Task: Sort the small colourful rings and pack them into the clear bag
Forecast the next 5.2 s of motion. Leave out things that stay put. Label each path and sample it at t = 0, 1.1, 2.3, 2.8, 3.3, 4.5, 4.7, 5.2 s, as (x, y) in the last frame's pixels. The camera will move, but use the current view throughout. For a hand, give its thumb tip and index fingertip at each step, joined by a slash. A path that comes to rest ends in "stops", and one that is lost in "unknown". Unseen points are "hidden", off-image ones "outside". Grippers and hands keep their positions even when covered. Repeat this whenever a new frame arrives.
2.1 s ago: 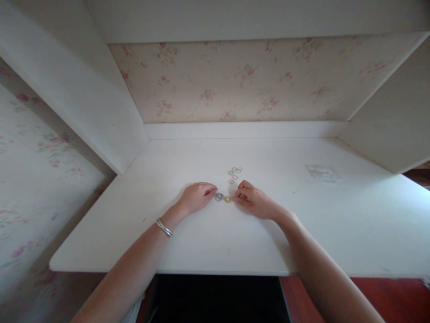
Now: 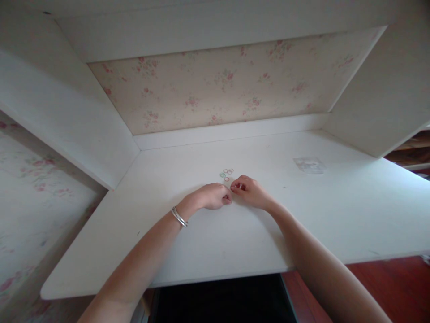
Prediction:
small pink ring: (227, 179) (226, 182) (228, 185) (229, 186) (229, 186) (225, 201) stops
left hand: (228, 202)/(228, 206) (205, 193)/(206, 193) (210, 204)/(213, 199) (209, 202)/(211, 202) (208, 195)/(210, 196) stops
right hand: (234, 188)/(232, 190) (228, 186)/(226, 185) (230, 186)/(230, 190) (231, 187)/(231, 190) (232, 187)/(231, 190) (228, 200)/(228, 204) (228, 201)/(227, 205) (230, 191)/(230, 194)

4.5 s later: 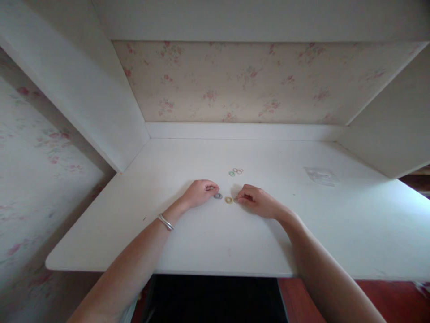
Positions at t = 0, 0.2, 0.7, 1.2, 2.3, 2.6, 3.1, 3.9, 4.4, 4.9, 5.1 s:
small pink ring: (238, 172) (238, 172) (238, 172) (238, 172) (235, 198) (234, 200) (236, 200) (241, 198) (241, 198) hidden hidden
small pink ring: (234, 170) (234, 170) (234, 170) (234, 170) (234, 170) (234, 170) (234, 170) (237, 167) (236, 167) (240, 196) (241, 200)
left hand: (218, 190)/(220, 191) (218, 190)/(220, 191) (218, 190)/(221, 191) (217, 190)/(220, 190) (217, 191)/(219, 191) (217, 191)/(219, 191) (218, 189)/(220, 190) (235, 166)/(236, 167) (236, 167)/(235, 168) (242, 195)/(241, 198) (244, 198)/(242, 200)
right hand: (240, 199)/(239, 202) (240, 199)/(238, 203) (243, 190)/(242, 193) (238, 173)/(237, 174) (243, 198)/(239, 201) (240, 200)/(236, 202) (242, 200)/(238, 202) (255, 189)/(250, 191) stops

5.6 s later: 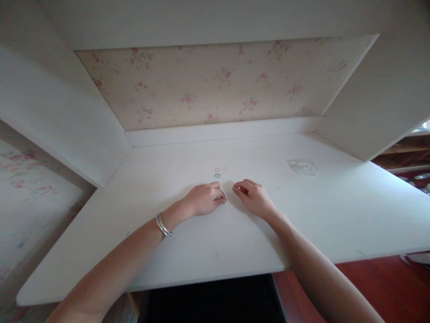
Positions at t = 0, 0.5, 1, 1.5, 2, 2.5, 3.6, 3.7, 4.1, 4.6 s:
small pale pink ring: (225, 169) (225, 169) (225, 170) (225, 192) (220, 200) (219, 200) (222, 200) (222, 200) (222, 200) hidden
small pale pink ring: (218, 170) (218, 170) (218, 170) (218, 170) (218, 170) (218, 170) (217, 171) (216, 170) (213, 171) (224, 197)
left hand: (226, 199)/(225, 201) (204, 192)/(206, 194) (201, 192)/(203, 192) (202, 191)/(204, 192) (202, 192)/(204, 192) (202, 191)/(204, 192) (216, 171)/(215, 173) (214, 172)/(214, 173) (212, 173)/(211, 175) (221, 198)/(223, 200)
right hand: (236, 189)/(233, 191) (229, 172)/(228, 174) (224, 169)/(224, 172) (225, 191)/(225, 195) (223, 201)/(221, 204) (223, 200)/(221, 204) (238, 184)/(236, 185) stops

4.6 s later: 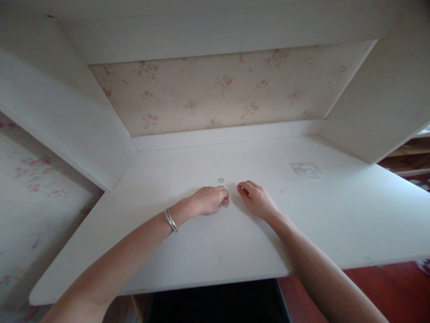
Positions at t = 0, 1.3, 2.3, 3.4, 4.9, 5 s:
small green ring: (221, 180) (222, 180) (234, 202) stops
small green ring: hidden hidden (219, 181) (230, 188) (232, 202) (232, 202)
left hand: (224, 201)/(226, 203) (201, 196)/(203, 197) (204, 194)/(205, 194) (230, 190)/(229, 192) (194, 192)/(197, 193) (194, 192)/(196, 192)
right hand: (240, 188)/(237, 189) (221, 182)/(219, 182) (237, 203)/(232, 205) (250, 192)/(245, 193) (292, 170)/(306, 163) (289, 170)/(302, 163)

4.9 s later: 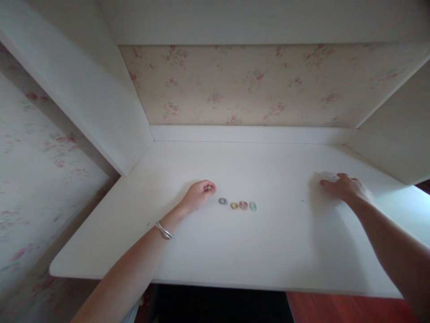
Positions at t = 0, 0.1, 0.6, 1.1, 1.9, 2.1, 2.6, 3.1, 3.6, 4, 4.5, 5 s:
clear plastic box: (329, 182) (325, 181) (236, 175) (235, 181) (229, 179) (230, 177) (233, 179) (221, 178) (221, 182) (226, 183) (230, 185) (234, 187)
clear plastic lid: hidden hidden hidden hidden (241, 176) (241, 174) (242, 178) (239, 181) (243, 183) (265, 181) (265, 181) (271, 181)
left hand: (216, 189)/(217, 190) (215, 189)/(216, 189) (239, 193)/(229, 165) (233, 193)/(230, 171) (230, 190)/(224, 169) (233, 188)/(225, 167) (237, 194)/(229, 168) (227, 191)/(218, 170) (226, 193)/(218, 172) (230, 193)/(222, 173) (227, 193)/(226, 178) (229, 191)/(232, 186)
right hand: (319, 180)/(336, 174) (316, 179)/(332, 173) (234, 178)/(240, 166) (234, 186)/(240, 172) (245, 178)/(249, 171) (245, 177)/(246, 170) (249, 177)/(243, 181) (248, 182)/(242, 180) (249, 186)/(245, 187) (270, 181)/(266, 183) (266, 182)/(263, 184) (231, 208)/(229, 209)

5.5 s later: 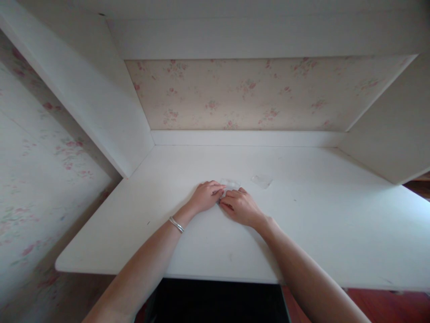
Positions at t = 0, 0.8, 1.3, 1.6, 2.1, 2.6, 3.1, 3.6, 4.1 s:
small purple ring: (220, 201) (227, 191) (228, 182) (231, 181) (232, 187) hidden hidden hidden hidden
small purple ring: hidden (218, 200) (222, 202) (221, 201) (221, 190) (228, 179) (228, 179) (226, 186) (226, 186)
small blue ring: hidden hidden hidden hidden (218, 200) (220, 199) (219, 199) (231, 182) (231, 180)
left hand: (223, 190)/(228, 187) (221, 185)/(224, 186) (220, 204)/(222, 203) (219, 203)/(221, 204) (221, 192)/(222, 193) (226, 178)/(228, 179) (228, 177)/(229, 181) (219, 197)/(220, 198) (220, 201)/(221, 202)
right hand: (223, 204)/(223, 206) (230, 191)/(227, 194) (232, 182)/(229, 182) (234, 181)/(231, 181) (237, 182)/(235, 183) (223, 204)/(222, 204) (223, 201)/(224, 204) (233, 182)/(230, 183) (233, 179)/(230, 180)

